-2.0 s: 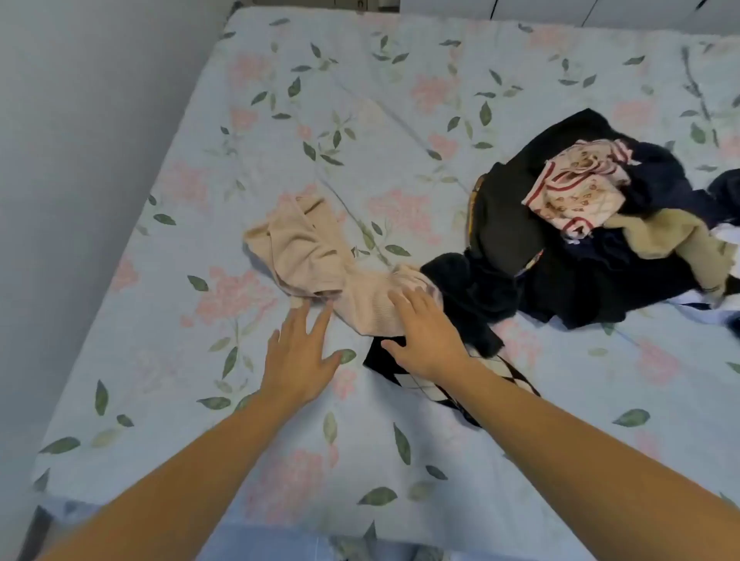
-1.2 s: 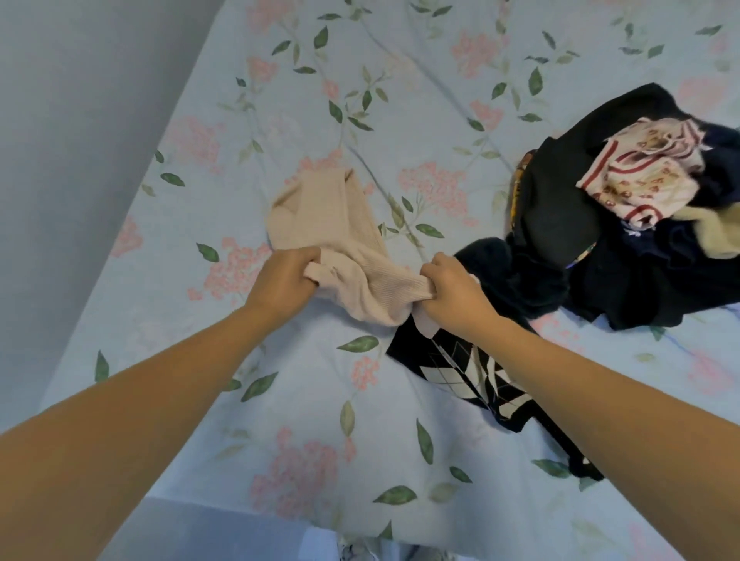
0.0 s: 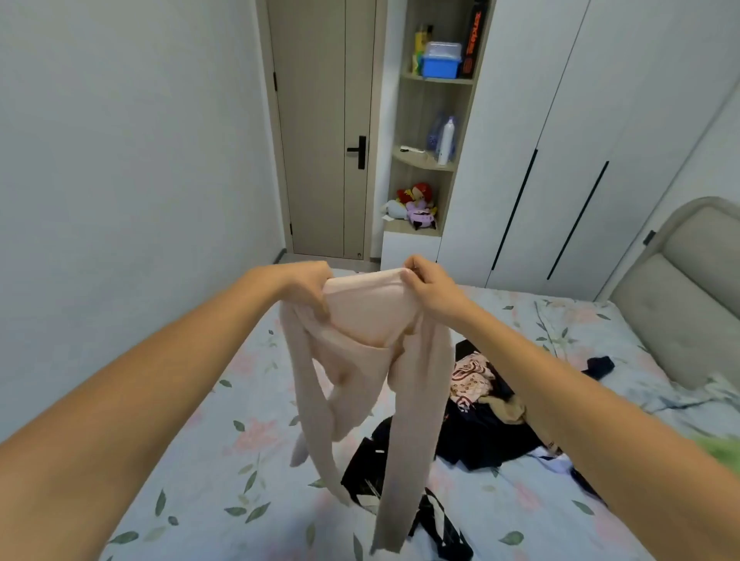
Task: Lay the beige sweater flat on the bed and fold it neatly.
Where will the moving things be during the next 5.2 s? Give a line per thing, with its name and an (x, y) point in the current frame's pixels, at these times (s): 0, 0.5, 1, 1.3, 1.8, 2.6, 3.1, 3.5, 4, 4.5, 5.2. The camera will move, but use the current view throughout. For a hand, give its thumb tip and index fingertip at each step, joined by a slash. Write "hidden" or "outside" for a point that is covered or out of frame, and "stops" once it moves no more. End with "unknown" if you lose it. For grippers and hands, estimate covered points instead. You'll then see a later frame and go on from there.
beige long-sleeved sweater: (364, 364) (384, 357) (388, 342) (370, 346) (235, 458) (256, 464) (279, 481) (287, 463) (292, 462) (294, 464) (303, 459)
left hand: (328, 325)/(324, 310) (339, 268)/(322, 286) (313, 271)/(312, 269) (291, 268)/(269, 290) (164, 342)/(160, 356) (245, 392)/(240, 394) (264, 397)/(262, 388) (329, 411)/(331, 406) (331, 393)/(330, 398) (348, 421)/(352, 416) (352, 404)/(353, 409)
right hand: (402, 272)/(404, 280) (460, 282)/(464, 293) (467, 268)/(475, 282) (448, 271)/(462, 292) (370, 344)/(368, 363) (321, 399)/(327, 409) (330, 404)/(333, 409) (325, 403)/(331, 409) (356, 419)/(363, 430) (356, 428)/(361, 438) (392, 468)/(394, 472)

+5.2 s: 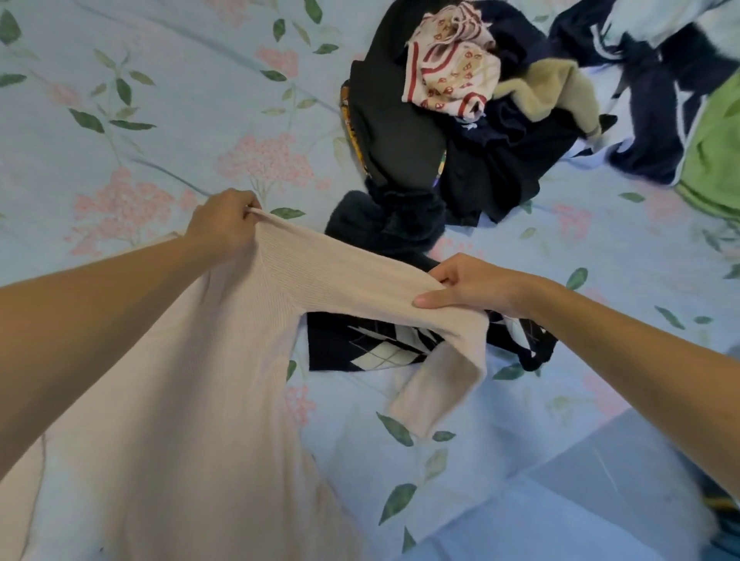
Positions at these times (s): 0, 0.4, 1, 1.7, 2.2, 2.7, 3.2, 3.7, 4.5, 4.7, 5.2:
beige long-sleeved sweater: (208, 387) (235, 409) (333, 431) (372, 383) (341, 428) (291, 444) (187, 472) (175, 462) (86, 517) (40, 490) (13, 522)
left hand: (248, 214)/(256, 221) (411, 263)/(406, 257) (504, 287)/(469, 287) (544, 299)/(546, 290) (573, 352)/(584, 353) (525, 369)/(503, 344) (158, 463)/(114, 436) outside outside outside outside
right hand: (413, 299)/(414, 300) (449, 284)/(468, 286) (558, 298)/(568, 292) (593, 305)/(621, 312) (608, 318)/(589, 312) (538, 329)/(517, 307) (197, 428)/(165, 397) outside outside outside outside

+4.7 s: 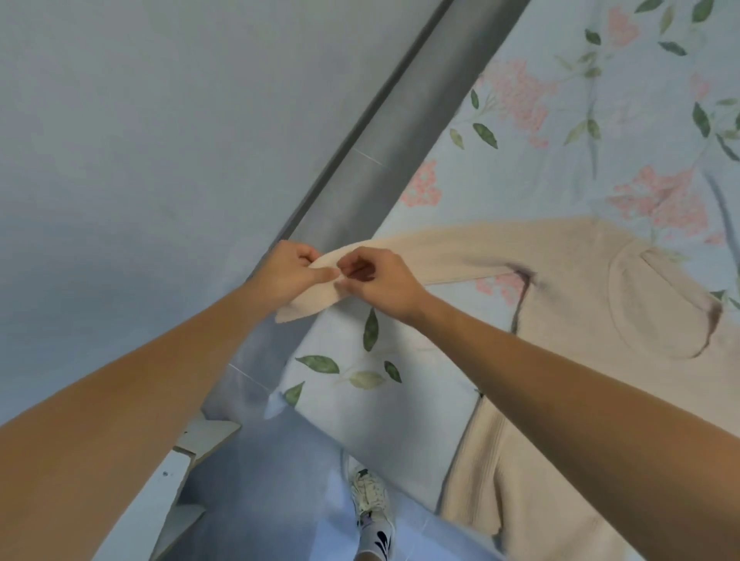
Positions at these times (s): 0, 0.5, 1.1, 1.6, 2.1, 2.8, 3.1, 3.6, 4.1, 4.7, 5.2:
beige long-sleeved sweater: (590, 359) (586, 367) (619, 390) (644, 443) outside outside outside (703, 448) (721, 438) (737, 420) (706, 446)
left hand: (337, 276)/(323, 276) (305, 291)/(328, 279) (486, 312)/(497, 264) (703, 408)/(676, 385) outside outside outside outside outside (721, 480)/(735, 421) (551, 531)/(533, 491)
right hand: (342, 289)/(342, 273) (316, 298)/(332, 269) (517, 333)/(509, 326) outside outside outside outside outside outside outside outside/(591, 538)

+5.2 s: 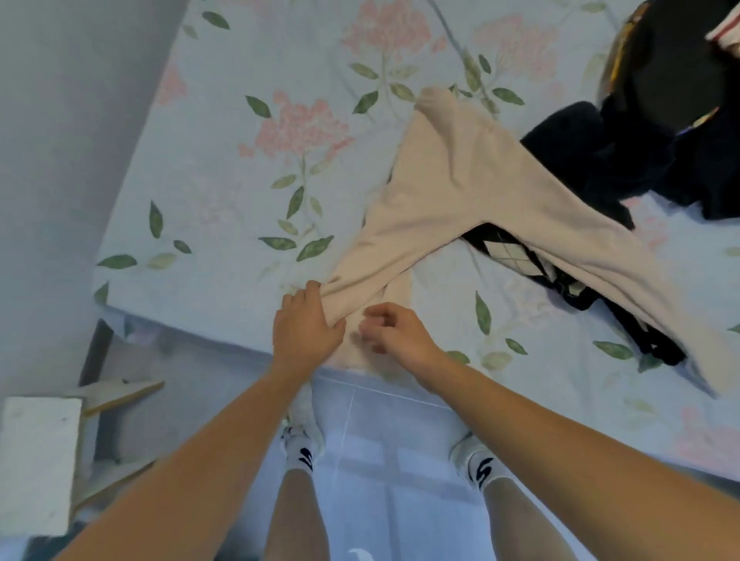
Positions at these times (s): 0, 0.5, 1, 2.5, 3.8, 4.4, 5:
beige long-sleeved sweater: (434, 208) (410, 234) (412, 242) (469, 216) (539, 217) (470, 207) (470, 199)
left hand: (339, 324)/(319, 300) (300, 366)/(297, 361) (315, 353)/(321, 334) (492, 297)/(490, 249) (686, 303)/(675, 279) (568, 232)/(567, 223) (605, 286)/(600, 220)
right hand: (362, 327)/(367, 317) (377, 312)/(383, 307) (377, 342)/(387, 352) (585, 276)/(586, 263) (732, 290)/(729, 280) (627, 271)/(657, 251) (630, 232)/(658, 227)

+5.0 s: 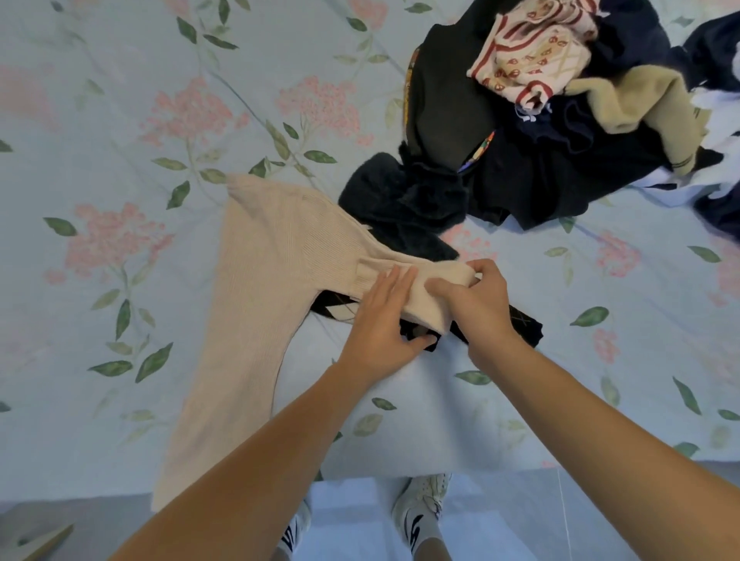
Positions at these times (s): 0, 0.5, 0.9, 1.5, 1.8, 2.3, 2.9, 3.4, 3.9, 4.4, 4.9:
beige long-sleeved sweater: (272, 289) (255, 301) (246, 312) (247, 322) (246, 332) (229, 347) (226, 334) (230, 330) (239, 319) (248, 300) (252, 257)
left hand: (433, 333)/(413, 269) (250, 243)/(238, 240) (238, 293)/(243, 253) (134, 503)/(173, 448) (153, 492)/(195, 453) (159, 490)/(169, 490) (192, 419)/(156, 458) (184, 409)/(152, 445) (193, 466)/(206, 444) (190, 421)/(218, 395) (233, 214)/(233, 201)
right hand: (429, 282)/(455, 269) (294, 286)/(288, 246) (266, 295)/(259, 252) (269, 499)/(226, 451) (273, 486)/(220, 454) (228, 490)/(233, 481) (236, 458)/(256, 441) (249, 442)/(258, 455) (251, 469)/(245, 442) (256, 427)/(250, 404) (284, 232)/(295, 232)

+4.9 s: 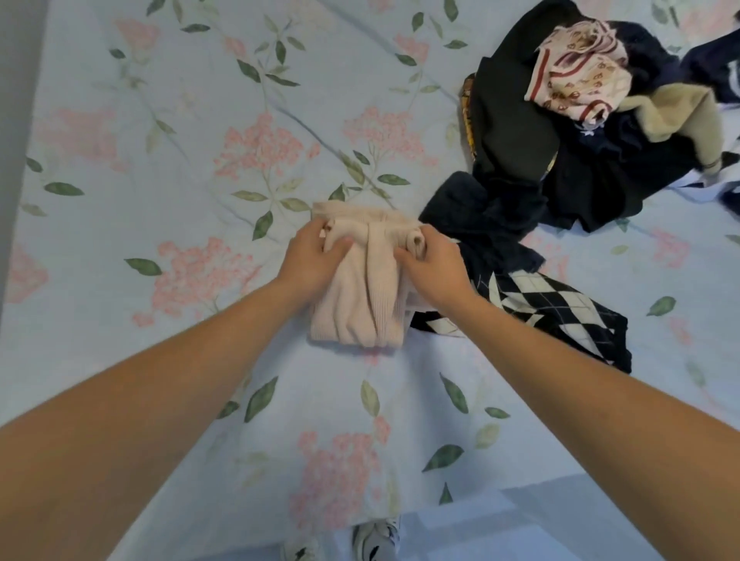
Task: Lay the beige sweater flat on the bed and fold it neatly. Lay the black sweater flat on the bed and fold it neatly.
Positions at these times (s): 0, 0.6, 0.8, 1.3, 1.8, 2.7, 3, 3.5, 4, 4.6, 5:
beige long-sleeved sweater: (364, 278) (375, 266) (372, 263) (371, 260) (367, 261) (339, 284) (209, 376) (83, 472) (98, 465) (196, 423) (196, 423)
left hand: (349, 237)/(343, 224) (364, 261)/(350, 227) (357, 249)/(349, 218) (337, 197)/(332, 199) (359, 251)/(355, 221) (309, 266)/(296, 243) (166, 361)/(154, 335) (14, 480)/outside (90, 476)/(83, 427) (418, 308)/(404, 269) (465, 270)/(450, 250)
right hand: (398, 249)/(409, 249) (392, 263)/(395, 243) (390, 235)/(404, 222) (411, 203)/(418, 206) (372, 240)/(372, 215) (352, 281)/(384, 261) (215, 378)/(261, 346) (113, 465)/(163, 399) (120, 451)/(117, 400) (474, 288)/(483, 249) (518, 262)/(519, 257)

